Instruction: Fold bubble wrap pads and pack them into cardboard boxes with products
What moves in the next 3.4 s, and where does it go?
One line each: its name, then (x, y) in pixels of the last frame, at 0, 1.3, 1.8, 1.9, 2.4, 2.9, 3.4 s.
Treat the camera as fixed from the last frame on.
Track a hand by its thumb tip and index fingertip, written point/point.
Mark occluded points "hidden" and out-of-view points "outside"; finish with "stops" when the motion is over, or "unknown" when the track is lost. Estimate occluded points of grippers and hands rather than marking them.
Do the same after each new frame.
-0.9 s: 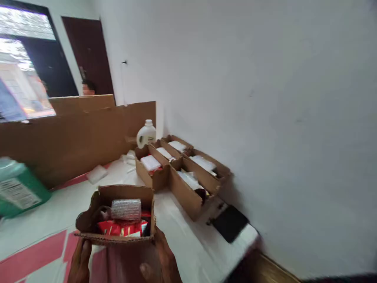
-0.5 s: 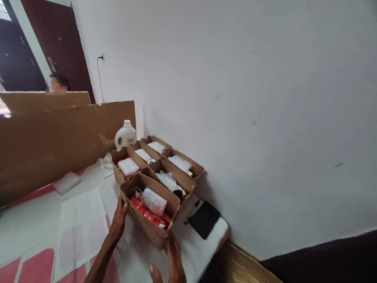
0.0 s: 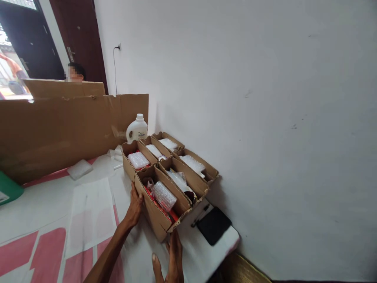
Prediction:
bunch of white bubble wrap pads: (138, 160) (151, 137) (160, 148) (161, 137) (169, 143) (85, 142) (81, 158)
bunch of clear bubble wrap pads: (178, 180) (174, 178) (200, 162) (196, 166) (190, 165) (173, 146) (99, 159)
left hand: (142, 194)/(133, 182) (156, 140)/(152, 136) (163, 148)/(160, 144) (164, 139)/(159, 137) (178, 143)/(174, 140) (84, 134)/(82, 140) (73, 149)/(73, 154)
right hand: (159, 253)/(172, 232) (178, 190)/(169, 173) (202, 150)/(205, 157) (195, 156)/(199, 161) (192, 162)/(188, 161) (172, 133)/(169, 129) (94, 148)/(92, 144)

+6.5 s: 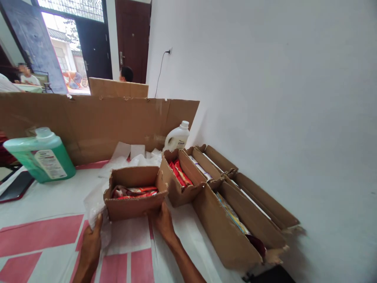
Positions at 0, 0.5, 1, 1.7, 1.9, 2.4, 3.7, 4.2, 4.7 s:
clear bubble wrap sheet: (96, 208) (102, 261) outside outside outside outside outside outside outside
left hand: (103, 213)/(106, 220) (109, 282)/outside outside outside outside outside outside outside/(114, 257) outside/(119, 280)
right hand: (147, 210)/(153, 198) (134, 267)/(139, 254) outside outside outside outside outside outside outside/(148, 259)

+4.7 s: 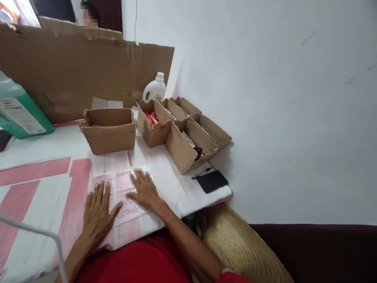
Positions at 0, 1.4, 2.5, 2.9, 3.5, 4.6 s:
clear bubble wrap sheet: (123, 195) (121, 201) (119, 201) (122, 198) (125, 197) (129, 200)
left hand: (118, 203)/(108, 185) (91, 217)/(89, 217) (100, 226)/(101, 211) (96, 225)/(101, 217) (113, 225)/(116, 219) (116, 205)/(108, 217)
right hand: (125, 195)/(130, 176) (148, 192)/(154, 201) (143, 209)/(144, 194) (151, 202)/(144, 198) (151, 178)/(154, 179) (149, 170)/(150, 172)

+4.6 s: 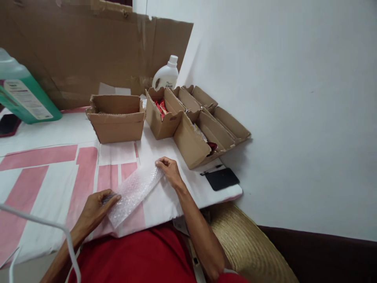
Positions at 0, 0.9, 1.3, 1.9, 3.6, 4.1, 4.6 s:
clear bubble wrap sheet: (134, 191) (138, 185) (150, 174) (151, 173) (139, 103) (114, 108) (115, 104)
left hand: (121, 196)/(113, 207) (124, 191)/(120, 198) (133, 193)/(135, 187) (133, 191)/(143, 187) (119, 166)/(119, 156) unknown
right hand: (156, 162)/(157, 165) (133, 209)/(135, 204) (148, 192)/(144, 199) (158, 189)/(154, 178) (147, 114)/(142, 113) (126, 114)/(124, 115) (148, 100)/(147, 107)

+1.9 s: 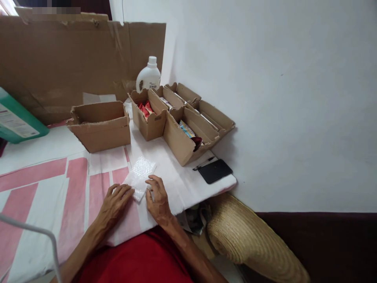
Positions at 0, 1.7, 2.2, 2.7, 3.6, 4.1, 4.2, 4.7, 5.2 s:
cardboard box with red and orange snack packets: (100, 127) (100, 127) (100, 127) (100, 127) (89, 136) outside outside outside outside
clear bubble wrap sheet: (140, 177) (115, 111) (97, 117) (96, 114) (79, 130) outside outside outside outside
left hand: (125, 197)/(135, 192) (109, 174)/(107, 164) unknown
right hand: (150, 192)/(144, 181) (126, 120)/(122, 120) (110, 121)/(109, 123) (126, 106)/(128, 112) (106, 129)/(113, 126) unknown

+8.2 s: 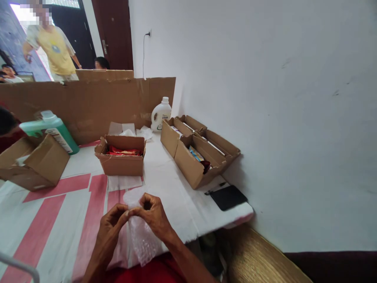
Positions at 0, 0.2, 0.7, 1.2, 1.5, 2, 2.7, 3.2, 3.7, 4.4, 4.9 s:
clear bubble wrap sheet: (140, 226) (133, 221) (129, 222) (135, 190) (122, 227) (129, 237) (128, 241) (121, 228) (123, 223) (123, 224) (133, 218)
left hand: (131, 213)/(130, 212) (124, 208)/(123, 210) (119, 208)/(119, 209) (104, 201)/(108, 196) (87, 215)/(103, 212) (111, 237)/(100, 217) (89, 282)/(111, 253) (101, 251)/(101, 252) (104, 242)/(101, 244) (104, 255)/(110, 242) (135, 241)/(135, 243)
right hand: (128, 209)/(142, 211) (135, 204)/(141, 212) (141, 203)/(141, 206) (131, 204)/(129, 207) (108, 253)/(112, 255) (112, 262)/(117, 237) (167, 223)/(150, 220) (156, 226)/(150, 214) (154, 218)/(153, 220) (148, 225)/(144, 226) (152, 216)/(144, 212)

